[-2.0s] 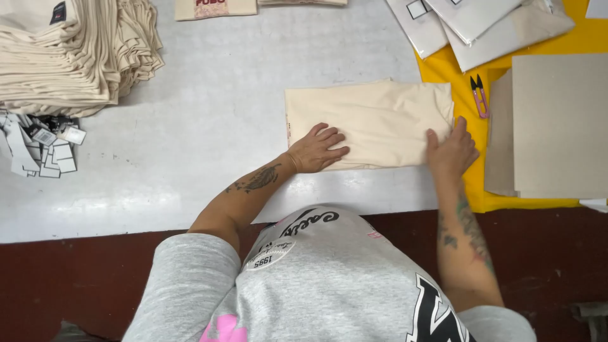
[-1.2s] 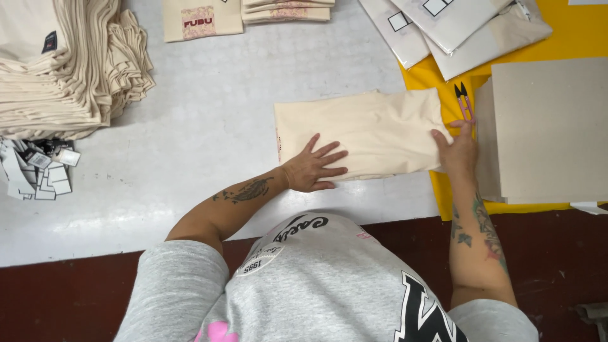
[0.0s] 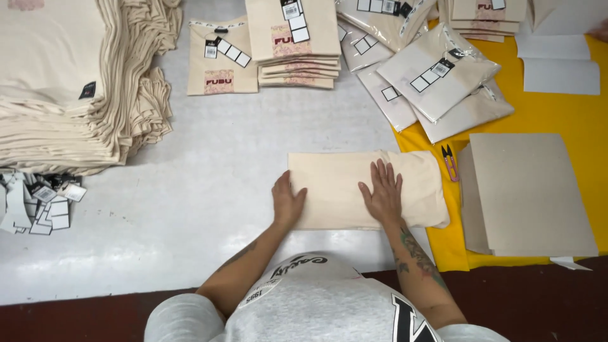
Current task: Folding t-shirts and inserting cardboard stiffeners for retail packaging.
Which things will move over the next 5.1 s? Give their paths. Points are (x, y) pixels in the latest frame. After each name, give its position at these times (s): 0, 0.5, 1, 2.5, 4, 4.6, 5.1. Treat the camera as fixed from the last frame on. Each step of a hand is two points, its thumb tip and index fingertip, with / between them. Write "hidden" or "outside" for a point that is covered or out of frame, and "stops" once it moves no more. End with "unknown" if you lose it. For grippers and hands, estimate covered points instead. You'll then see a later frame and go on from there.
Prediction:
cream FUBU t-shirt: (363, 190) (367, 182) (361, 199) (320, 194) (355, 187) (297, 177) (259, 193)
left hand: (304, 190)/(288, 171) (326, 177)/(323, 164) (298, 209)/(317, 215) (337, 237)/(337, 208) (337, 180)/(344, 167) (242, 175)/(243, 164) (142, 192)/(130, 177)
right hand: (358, 183)/(371, 164) (380, 187)/(391, 182) (443, 208)/(416, 199) (381, 201)/(396, 200) (398, 202)/(428, 198) (286, 216)/(293, 188) (343, 218)/(362, 202)

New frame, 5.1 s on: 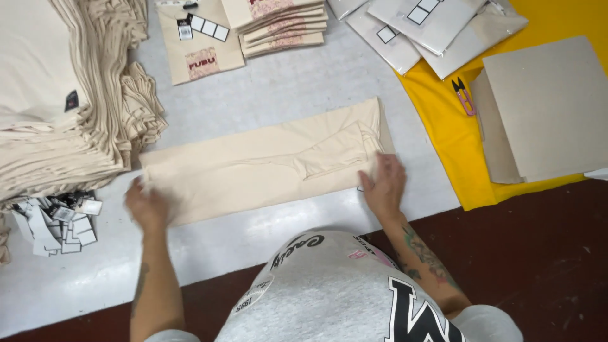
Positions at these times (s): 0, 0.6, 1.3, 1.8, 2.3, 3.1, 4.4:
cream FUBU t-shirt: (268, 163) (264, 164) (269, 162) (269, 183) (280, 179) (276, 180) (274, 180)
left hand: (152, 187)/(135, 174) (328, 153)/(329, 146) (161, 215)/(169, 208) (329, 181)/(333, 165) (375, 176)/(373, 171) (373, 171)/(373, 166) (364, 181)/(364, 180)
right hand: (359, 171)/(376, 151) (375, 168)/(383, 160) (389, 186)/(377, 178) (375, 187)/(376, 168) (403, 178)/(413, 172) (401, 172)/(410, 171) (377, 174)/(397, 142)

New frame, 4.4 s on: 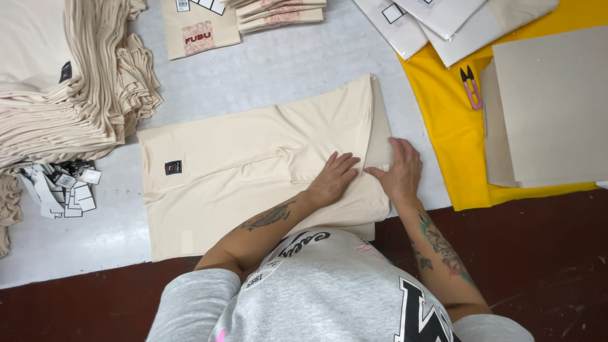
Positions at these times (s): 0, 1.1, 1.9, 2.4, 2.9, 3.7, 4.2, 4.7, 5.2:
cream FUBU t-shirt: (261, 169) (267, 171) (266, 171) (268, 173) (267, 176) (265, 175) (262, 174) (274, 169) (258, 159)
cardboard stiffener sheet: (380, 131) (381, 124) (378, 134) (375, 116) (369, 137) stops
left hand: (353, 177)/(354, 175) (365, 155)/(362, 140) (365, 90)/(365, 77) (349, 183)/(348, 179) (321, 178)/(323, 174) (149, 176)/(129, 172) (334, 234)/(324, 223) (337, 201)/(341, 201) (343, 127)/(340, 133)
right hand: (367, 171)/(391, 139) (377, 137)/(389, 119) (381, 130)/(381, 111) (372, 135)/(365, 129) (330, 157)/(335, 135) (332, 153)/(340, 129) (366, 139)/(355, 132) (372, 134)/(367, 149) (370, 147)/(369, 140)

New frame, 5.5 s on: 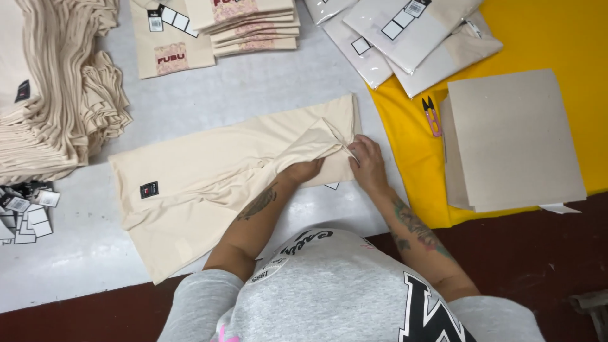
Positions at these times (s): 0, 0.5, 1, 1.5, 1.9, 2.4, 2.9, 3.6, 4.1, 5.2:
cream FUBU t-shirt: (233, 176) (234, 172) (248, 170) (239, 159) (227, 161) (229, 165) (230, 164) (236, 165) (237, 166) (250, 166)
left hand: (328, 146)/(329, 138) (297, 153)/(297, 137) (155, 250)/(150, 259) (116, 208)/(111, 212) (102, 215)/(103, 215) (97, 216)/(111, 211) (98, 175)/(102, 176) (211, 151)/(203, 139) (299, 153)/(297, 124) (136, 181)/(149, 176)
right hand: (352, 157)/(351, 147) (299, 170)/(302, 144) (297, 164)/(304, 135) (297, 163)/(303, 134) (294, 163)/(305, 133) (297, 168)/(304, 138) (300, 169)/(306, 137) (330, 141)/(336, 116) (329, 127)/(334, 127) (330, 133)/(337, 132)

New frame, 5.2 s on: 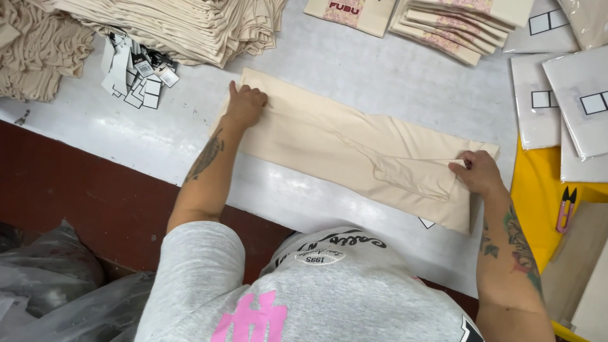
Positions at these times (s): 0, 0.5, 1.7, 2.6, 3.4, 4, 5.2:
cream FUBU t-shirt: (356, 150) (360, 146) (465, 189) (445, 176) (448, 179) (453, 181) (454, 180)
left hand: (251, 106)/(262, 107) (256, 110)/(227, 100) (457, 175)/(461, 167) (391, 129)/(393, 126) (382, 158)/(383, 156) (386, 163)/(395, 150) (384, 156)/(381, 134)
right hand: (450, 164)/(455, 166) (418, 168)/(437, 151) (368, 192)/(374, 180) (363, 189)/(368, 200) (383, 204)/(382, 201) (543, 199)/(551, 203) (454, 177)/(477, 162)

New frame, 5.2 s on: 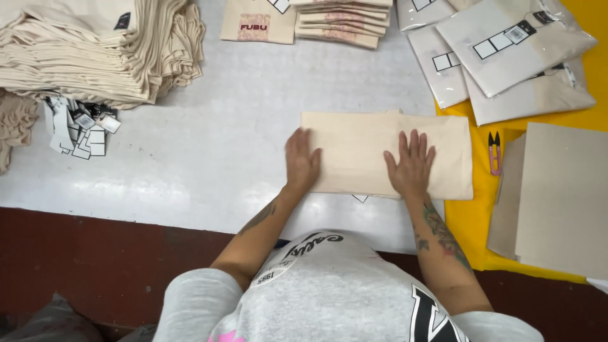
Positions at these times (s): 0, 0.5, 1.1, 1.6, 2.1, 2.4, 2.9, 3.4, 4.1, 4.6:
cream FUBU t-shirt: (385, 155) (387, 151) (394, 155) (357, 157) (355, 155) (353, 152) (354, 156) (344, 158) (322, 154) (325, 153)
left hand: (319, 148)/(308, 129) (330, 144)/(326, 138) (318, 153)/(328, 158) (324, 180)/(330, 164) (371, 169)/(383, 171) (375, 199)/(397, 176) (254, 135)/(263, 116) (364, 144)/(364, 134) (353, 141)/(364, 131) (339, 173)/(341, 169)
right hand: (385, 152)/(401, 133) (377, 158)/(396, 146) (462, 186)/(434, 164) (415, 157)/(438, 163) (425, 153)/(436, 158) (429, 151)/(435, 156) (434, 151)/(436, 158) (399, 147)/(393, 137) (339, 172)/(342, 154) (350, 157)/(351, 144)

